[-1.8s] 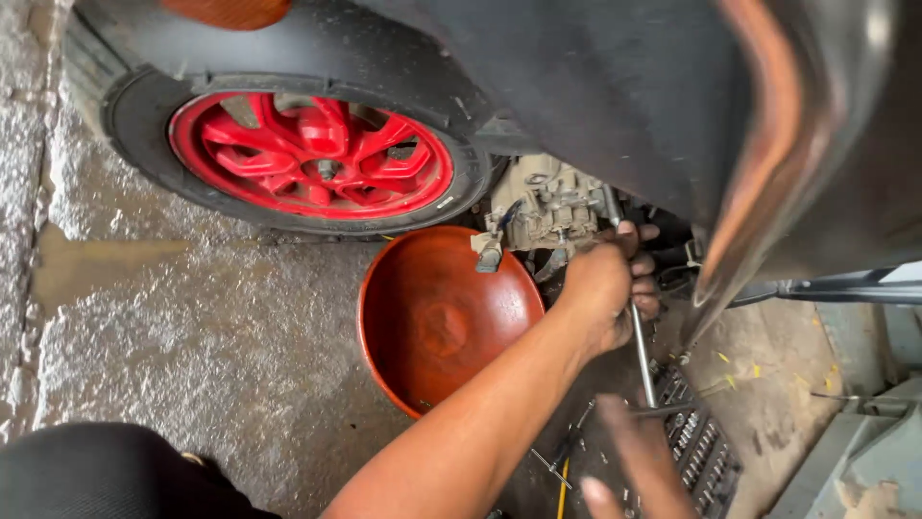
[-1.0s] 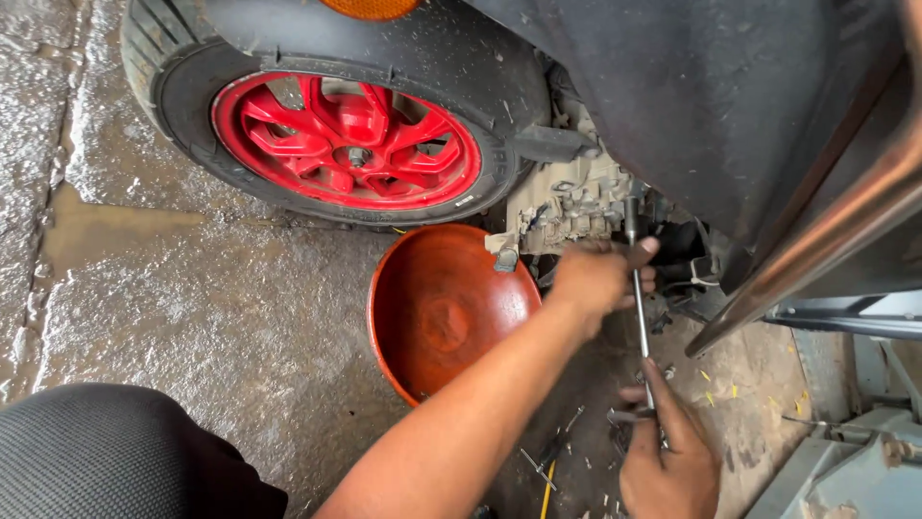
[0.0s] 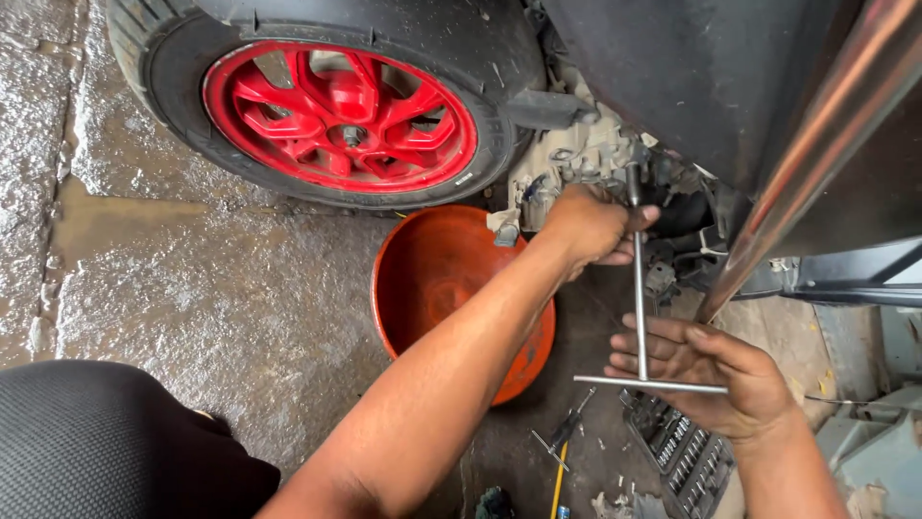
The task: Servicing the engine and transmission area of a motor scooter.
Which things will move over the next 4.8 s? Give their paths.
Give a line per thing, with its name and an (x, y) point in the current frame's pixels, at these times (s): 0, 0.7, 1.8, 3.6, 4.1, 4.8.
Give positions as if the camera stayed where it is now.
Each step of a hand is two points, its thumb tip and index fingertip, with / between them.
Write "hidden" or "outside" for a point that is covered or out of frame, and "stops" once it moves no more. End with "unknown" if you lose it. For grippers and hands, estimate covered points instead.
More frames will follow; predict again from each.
long T-handle socket wrench: (638, 288) (646, 303) (650, 326) hidden (416, 470) (458, 403)
left hand: (655, 209)/(641, 225) (661, 237)/(648, 247) (665, 218)/(653, 229) (622, 161)/(605, 190) (550, 81)/(556, 87) (575, 145)/(572, 159)
right hand: (698, 330)/(631, 323) (669, 345)/(647, 343) (686, 326)/(652, 340) unknown

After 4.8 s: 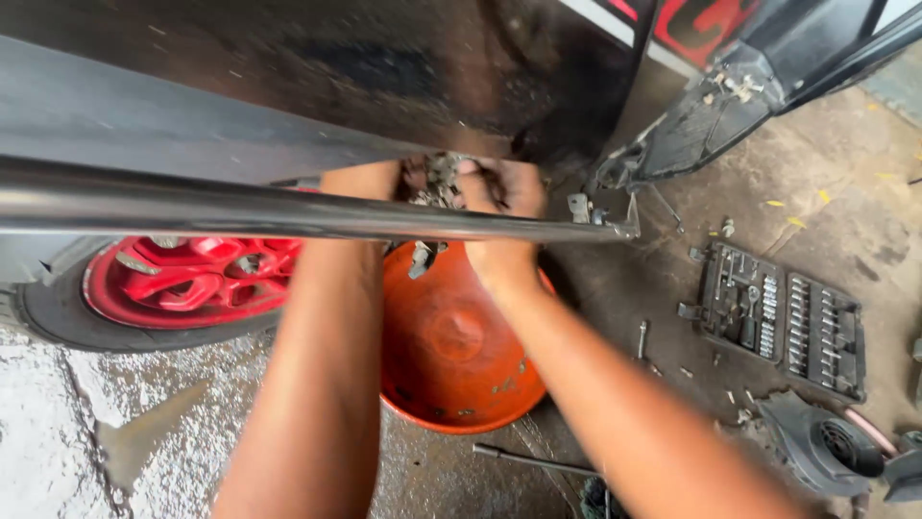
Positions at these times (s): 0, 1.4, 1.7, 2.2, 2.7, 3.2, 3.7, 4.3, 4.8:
left hand: (398, 134)/(410, 145) (395, 102)/(391, 92) (372, 73)/(367, 72) (377, 84)/(385, 91) (398, 101)/(404, 102) (393, 123)/(389, 119) (370, 111)/(364, 104) (335, 113)/(332, 122) (443, 302)/(435, 296)
right hand: (456, 174)/(468, 174) (473, 160)/(478, 152) (450, 137)/(452, 134) (441, 127)/(449, 117) (441, 129)/(447, 129) (439, 135)/(443, 127) (442, 115)/(448, 132) (460, 134)/(473, 132) (637, 490)/(654, 477)

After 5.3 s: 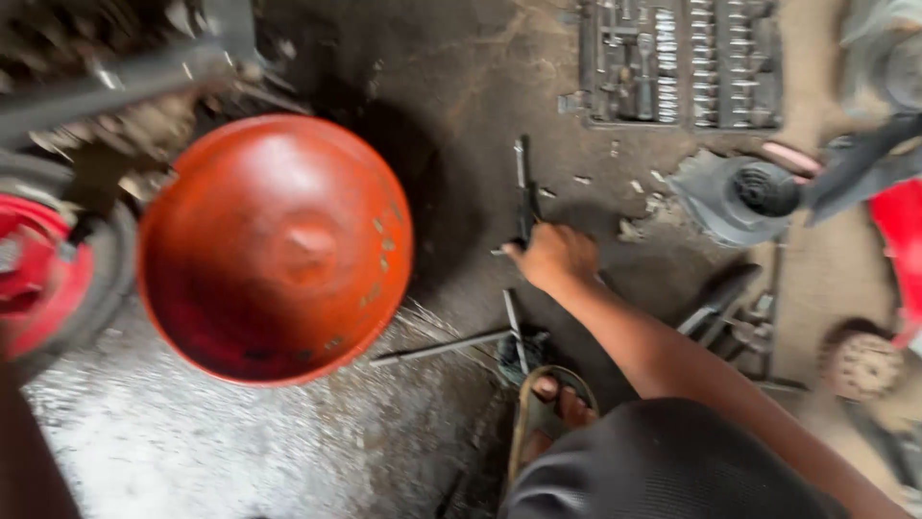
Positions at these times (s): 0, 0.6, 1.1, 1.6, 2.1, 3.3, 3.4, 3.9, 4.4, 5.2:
black-handled socket driver: (526, 206) (371, 283) (270, 313) outside outside outside outside outside outside outside
small sliding T-bar: (504, 251) (482, 372) (432, 436) stops
left hand: (329, 255)/(295, 229) (365, 215)/(408, 247) (217, 232)/(310, 250) outside outside outside outside outside outside outside
right hand: (507, 251)/(540, 251) (495, 403)/(497, 385) (338, 334)/(345, 339) outside outside outside outside outside outside outside

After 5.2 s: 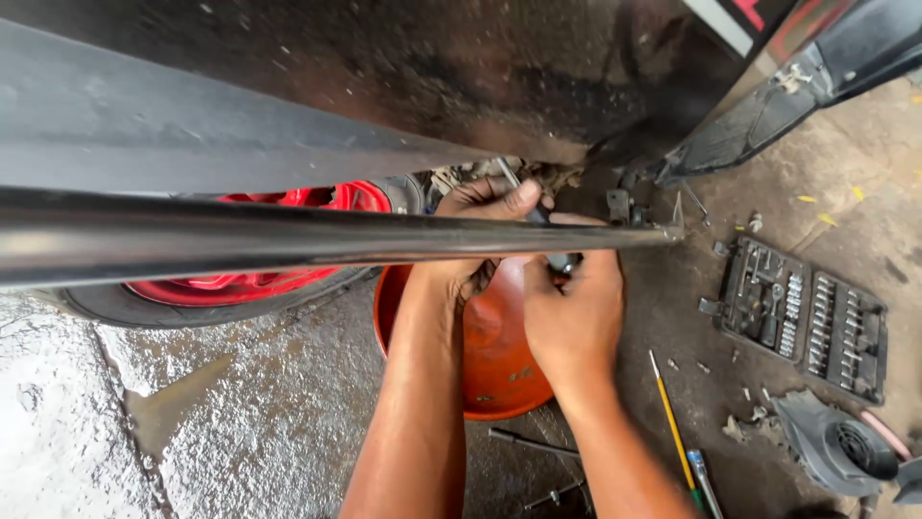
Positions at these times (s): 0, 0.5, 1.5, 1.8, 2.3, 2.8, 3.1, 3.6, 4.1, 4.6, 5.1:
black-handled socket driver: (539, 218) (541, 217) (537, 220) (531, 216) (533, 215) (518, 222) (518, 214) (511, 202) (543, 235) (499, 252) (468, 226)
left hand: (527, 182)/(542, 190) (530, 186)/(537, 184) (520, 184)/(543, 199) (509, 188)/(532, 167) (507, 182)/(527, 182) (501, 169)/(506, 180) (490, 159)/(499, 166) (480, 136)/(471, 135) (456, 129)/(462, 137) (428, 235)/(438, 244) (435, 189)/(439, 197)
right hand: (540, 232)/(560, 219) (537, 234)/(548, 228) (540, 237)/(558, 225) (561, 236)/(534, 245) (536, 240)/(537, 235) (521, 252)/(536, 233) (544, 239)/(521, 246) (497, 222)/(514, 198) (550, 267)/(555, 236) (516, 265)/(508, 250) (480, 228)/(469, 216)

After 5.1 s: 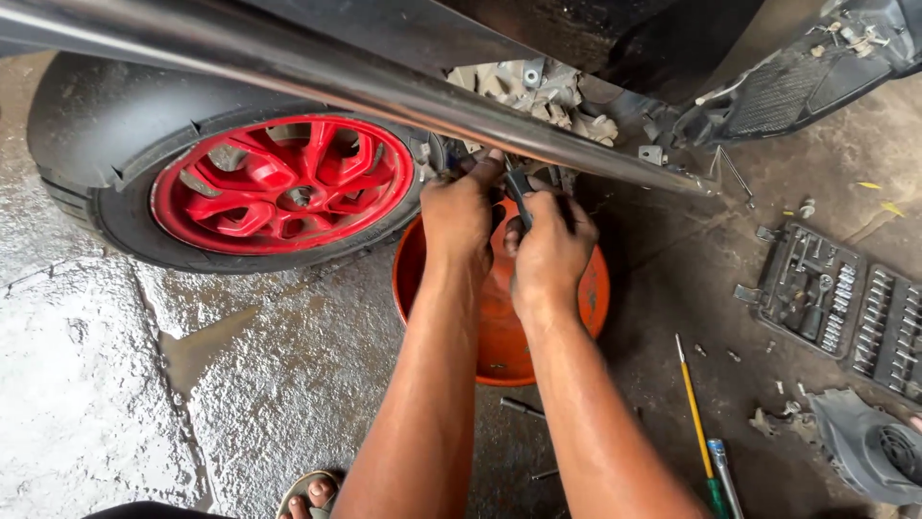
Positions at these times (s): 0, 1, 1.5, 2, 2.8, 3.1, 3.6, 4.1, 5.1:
black-handled socket driver: (520, 193) (510, 213) (516, 212) (517, 215) (516, 198) (523, 212) (515, 212) (521, 205) (501, 208)
left hand: (490, 151)/(493, 160) (482, 148)/(494, 148) (486, 151)/(495, 153) (494, 147)/(498, 159) (488, 125)/(511, 138) (485, 130)/(504, 149) (490, 123)/(504, 133) (476, 126)/(500, 128) (455, 117)/(468, 116)
right hand: (533, 196)/(522, 183) (550, 203)/(517, 213) (544, 209)/(504, 219) (532, 203)/(509, 218) (555, 187)/(516, 207) (569, 188)/(536, 191) (536, 201)/(512, 205) (522, 198)/(516, 193) (509, 217)/(518, 229)

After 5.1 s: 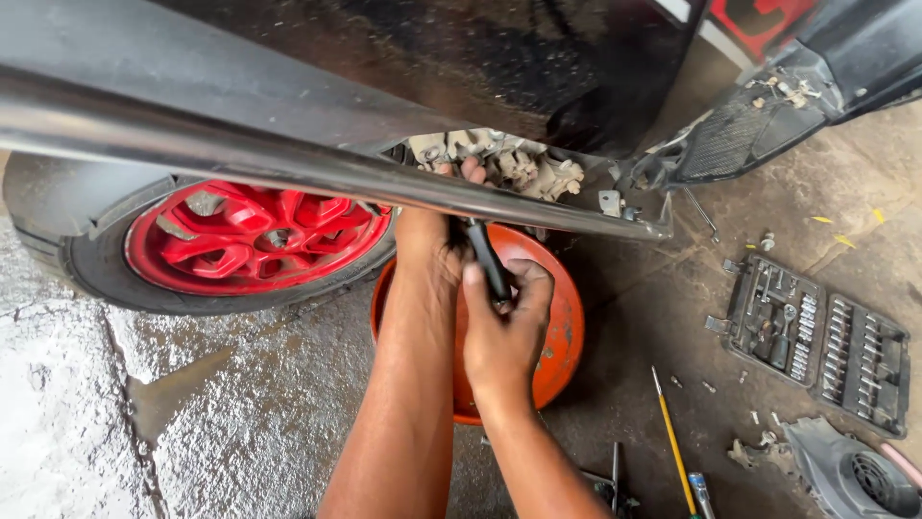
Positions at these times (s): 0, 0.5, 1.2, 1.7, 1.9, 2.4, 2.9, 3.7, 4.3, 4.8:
black-handled socket driver: (483, 252) (490, 254) (519, 266) (484, 253) (481, 253) (472, 250) (466, 255) (465, 255) stops
left hand: (437, 167)/(449, 166) (446, 173)/(458, 176) (372, 231)/(396, 232) (433, 191)/(433, 199) (437, 190)/(435, 194) (427, 193)/(427, 200) (439, 199)/(439, 202) (453, 205)/(446, 199) (443, 195)/(447, 198) (443, 199)/(446, 202)
right hand: (489, 263)/(499, 272) (491, 263)/(489, 255) (551, 273)/(535, 283) (506, 252)/(496, 263) (504, 253)/(495, 265) (487, 254)/(472, 262) (484, 263)/(460, 275) (447, 260)/(465, 249) (482, 257)/(455, 265) (470, 256)/(456, 261)

